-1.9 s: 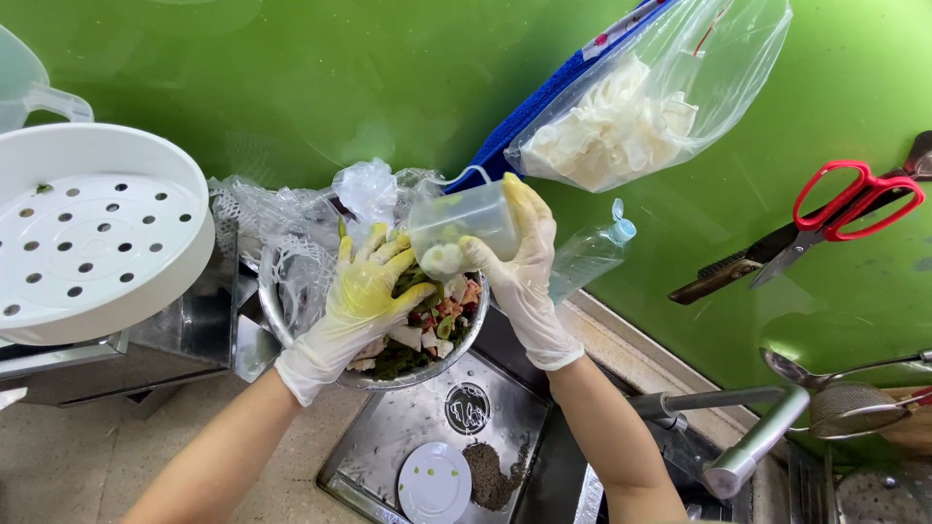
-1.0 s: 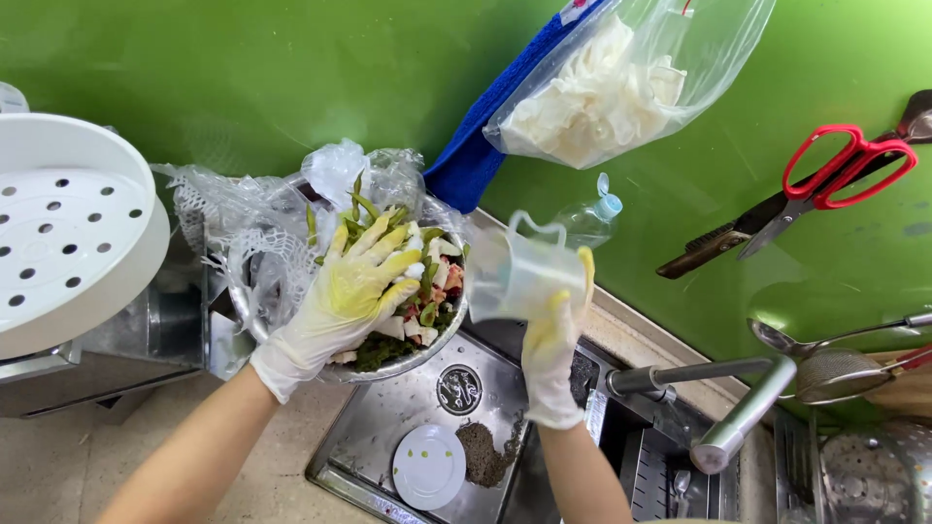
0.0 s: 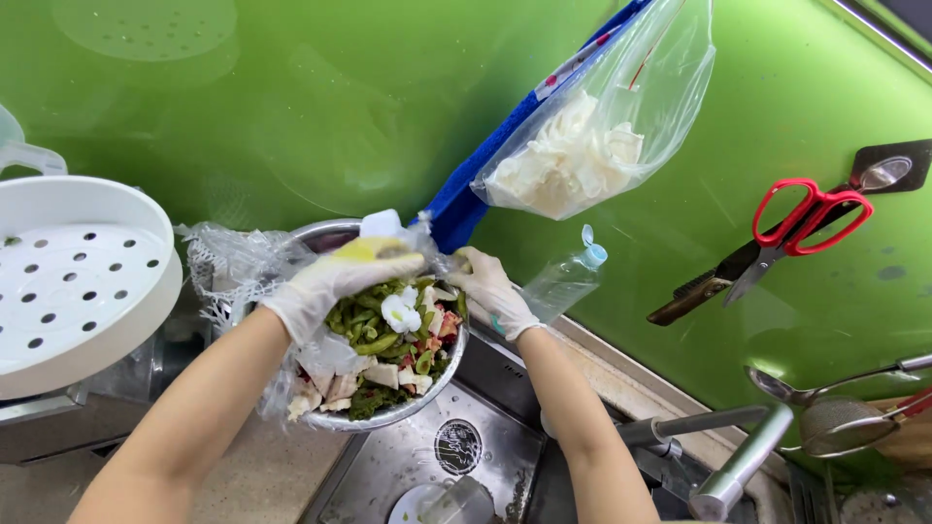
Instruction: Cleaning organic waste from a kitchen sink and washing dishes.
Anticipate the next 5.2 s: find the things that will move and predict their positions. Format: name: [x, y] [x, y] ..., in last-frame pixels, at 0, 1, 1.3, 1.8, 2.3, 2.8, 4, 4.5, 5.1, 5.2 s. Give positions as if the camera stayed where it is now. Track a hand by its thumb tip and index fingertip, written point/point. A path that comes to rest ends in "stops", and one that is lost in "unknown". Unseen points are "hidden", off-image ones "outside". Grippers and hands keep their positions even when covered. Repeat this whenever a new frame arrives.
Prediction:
plastic bag of food scraps: [357, 320] [322, 332] [338, 339] [361, 329] [370, 331] [388, 329] [349, 347] [341, 343] [377, 330] [377, 330]
white foam fruit net: [230, 288] [230, 288] [230, 288] [230, 288] [230, 288] [230, 288] [230, 288] [232, 212] [328, 338] [339, 333]
left hand: [415, 261]/[401, 243] [442, 343]/[408, 291] [310, 404]/[295, 383] [337, 373]/[303, 360] [313, 364]/[311, 361] [321, 336]/[326, 334] [258, 432]/[267, 417] [271, 399]/[254, 372] [277, 300]/[275, 291] [276, 298]/[275, 284]
right hand: [450, 275]/[458, 252] [360, 264]/[368, 194] [251, 349]/[246, 254] [361, 342]/[340, 321] [369, 346]/[359, 321] [345, 354]/[339, 330] [313, 279]/[293, 270] [268, 221]/[277, 219] [392, 332]/[359, 319] [384, 331]/[355, 321]

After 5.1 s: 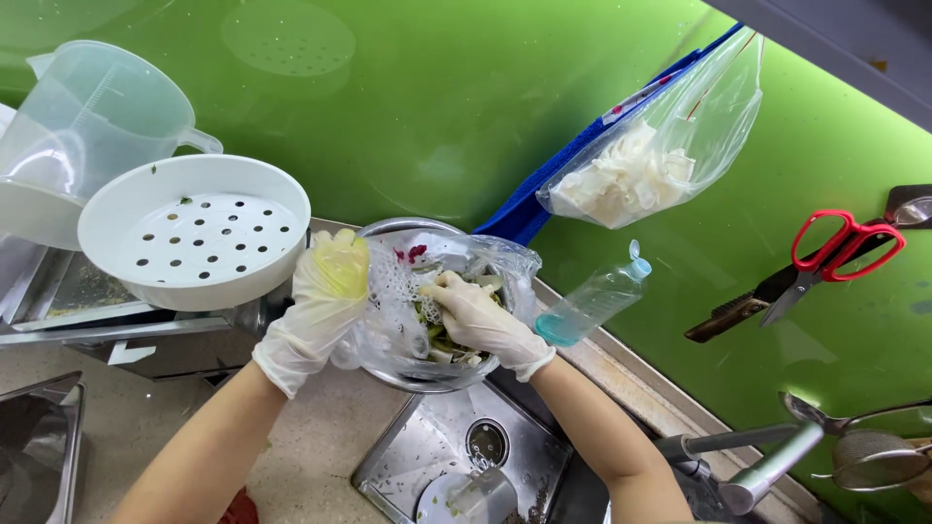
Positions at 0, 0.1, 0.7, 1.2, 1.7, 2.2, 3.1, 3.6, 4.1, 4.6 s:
plastic bag of food scraps: [434, 306] [434, 304] [434, 309] [430, 284] [424, 270] stops
white foam fruit net: [403, 295] [410, 295] [410, 293] [425, 271] [425, 271] [425, 271] [425, 271] [425, 271] hidden hidden
small steel bowl: hidden hidden hidden outside outside outside outside [530, 450] [479, 408] [496, 398]
clear plastic cup with red print: hidden hidden hidden outside outside outside outside [533, 453] [487, 416] [656, 431]
stack of white square plates: hidden hidden hidden outside outside outside [228, 520] [489, 489] [451, 427] hidden
left hand: [355, 267]/[354, 260] [355, 264]/[356, 252] [350, 264]/[352, 244] [343, 368]/[330, 327] outside outside outside [468, 463]/[458, 431] [423, 422]/[425, 400] [428, 404]/[415, 401]
right hand: [448, 308]/[420, 293] [440, 306]/[416, 295] [411, 282]/[399, 258] [423, 290]/[413, 264] outside/[138, 522] outside outside [609, 511]/[619, 484] [701, 495]/[704, 475] [611, 444]/[600, 424]

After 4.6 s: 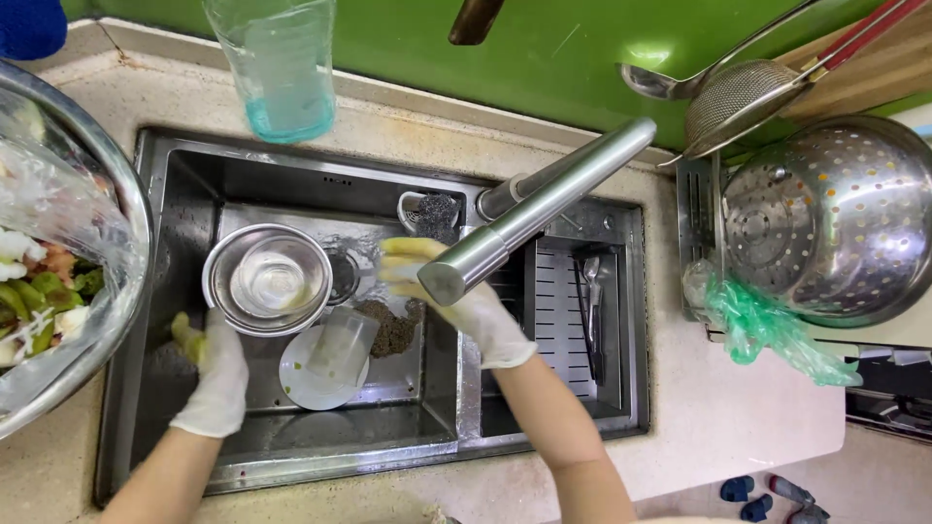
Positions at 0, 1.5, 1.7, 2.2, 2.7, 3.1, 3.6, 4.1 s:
clear plastic cup with red print: [400, 277] [379, 306] [384, 318] [403, 276] [419, 263] [417, 285] [401, 327] [378, 265]
black-handled utensil: [594, 320] [594, 320] [594, 320] [579, 299] [590, 288] [676, 241] [689, 266] [689, 266]
left hand: [219, 308]/[208, 308] [357, 311]/[360, 302] [355, 315]/[361, 317] [363, 287]/[363, 283] [362, 278]/[371, 270] [364, 296]/[365, 286] [333, 290]/[336, 305] [330, 262]/[339, 268]
right hand: [410, 272]/[396, 247] [371, 276]/[371, 247] [385, 279]/[378, 267] [578, 336]/[586, 330] [581, 323]/[588, 319] [650, 263]/[665, 247] [631, 244]/[640, 232] [390, 300]/[374, 285]

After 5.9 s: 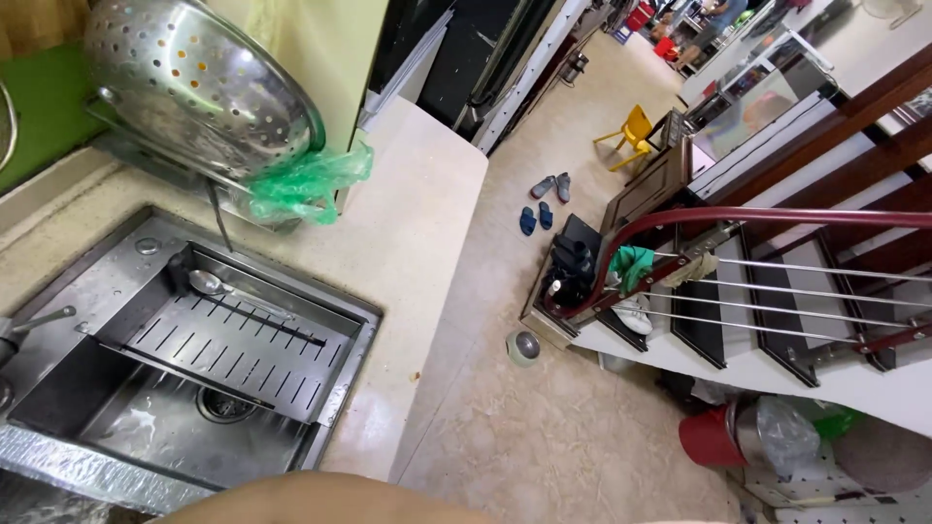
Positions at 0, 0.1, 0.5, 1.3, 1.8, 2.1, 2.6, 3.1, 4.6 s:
clear plastic cup with red print: hidden hidden hidden outside outside outside [292, 262] [222, 340] [222, 340]

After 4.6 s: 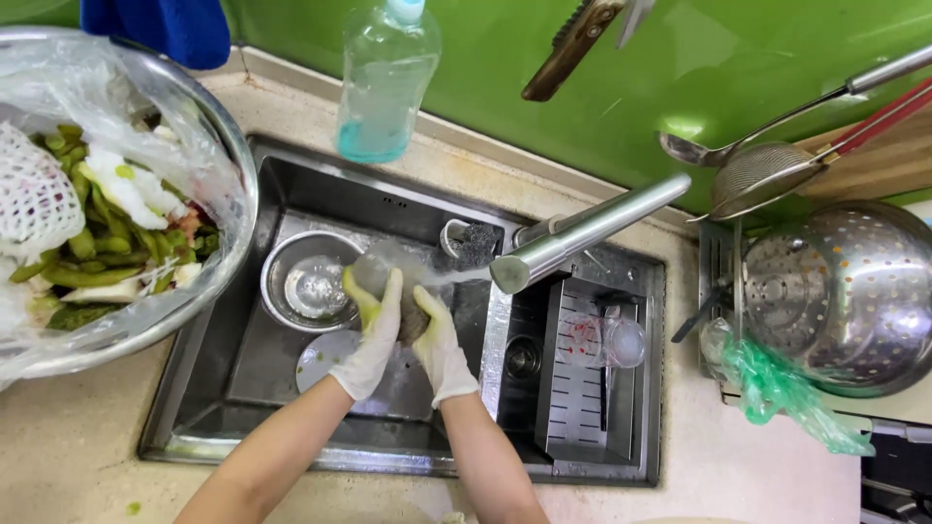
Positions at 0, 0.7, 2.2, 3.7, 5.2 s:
clear plastic measuring cup: [387, 288] [401, 293] [405, 309] [422, 284] [596, 374]
small steel bowl: [312, 281] [312, 281] [312, 281] [307, 278] [373, 266]
left hand: [390, 273]/[352, 268] [398, 303]/[404, 299] [439, 301]/[435, 286] [301, 299]/[258, 301] [322, 276]/[315, 248]
right hand: [421, 289]/[414, 278] [482, 296]/[461, 271] [428, 319]/[433, 315] [441, 312]/[434, 324] [556, 394]/[554, 398]

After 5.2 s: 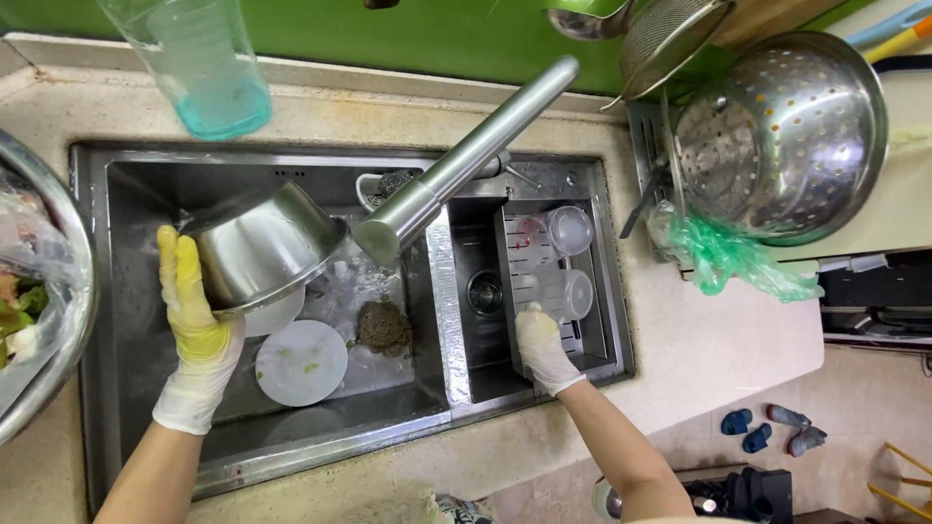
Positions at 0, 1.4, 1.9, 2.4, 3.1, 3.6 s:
small steel bowl: [266, 247] [342, 284] [343, 272] [319, 279] [327, 311] [328, 290]
left hand: [221, 271]/[189, 245] [311, 294]/[291, 271] [334, 293]/[297, 267] [240, 271]/[281, 265] [308, 296]/[315, 304] [293, 265]/[321, 277]
right hand: [526, 323]/[525, 327] [343, 300]/[335, 285] [342, 278]/[322, 276] [392, 265]/[380, 270] [321, 262]/[326, 234] [322, 283]/[325, 247]

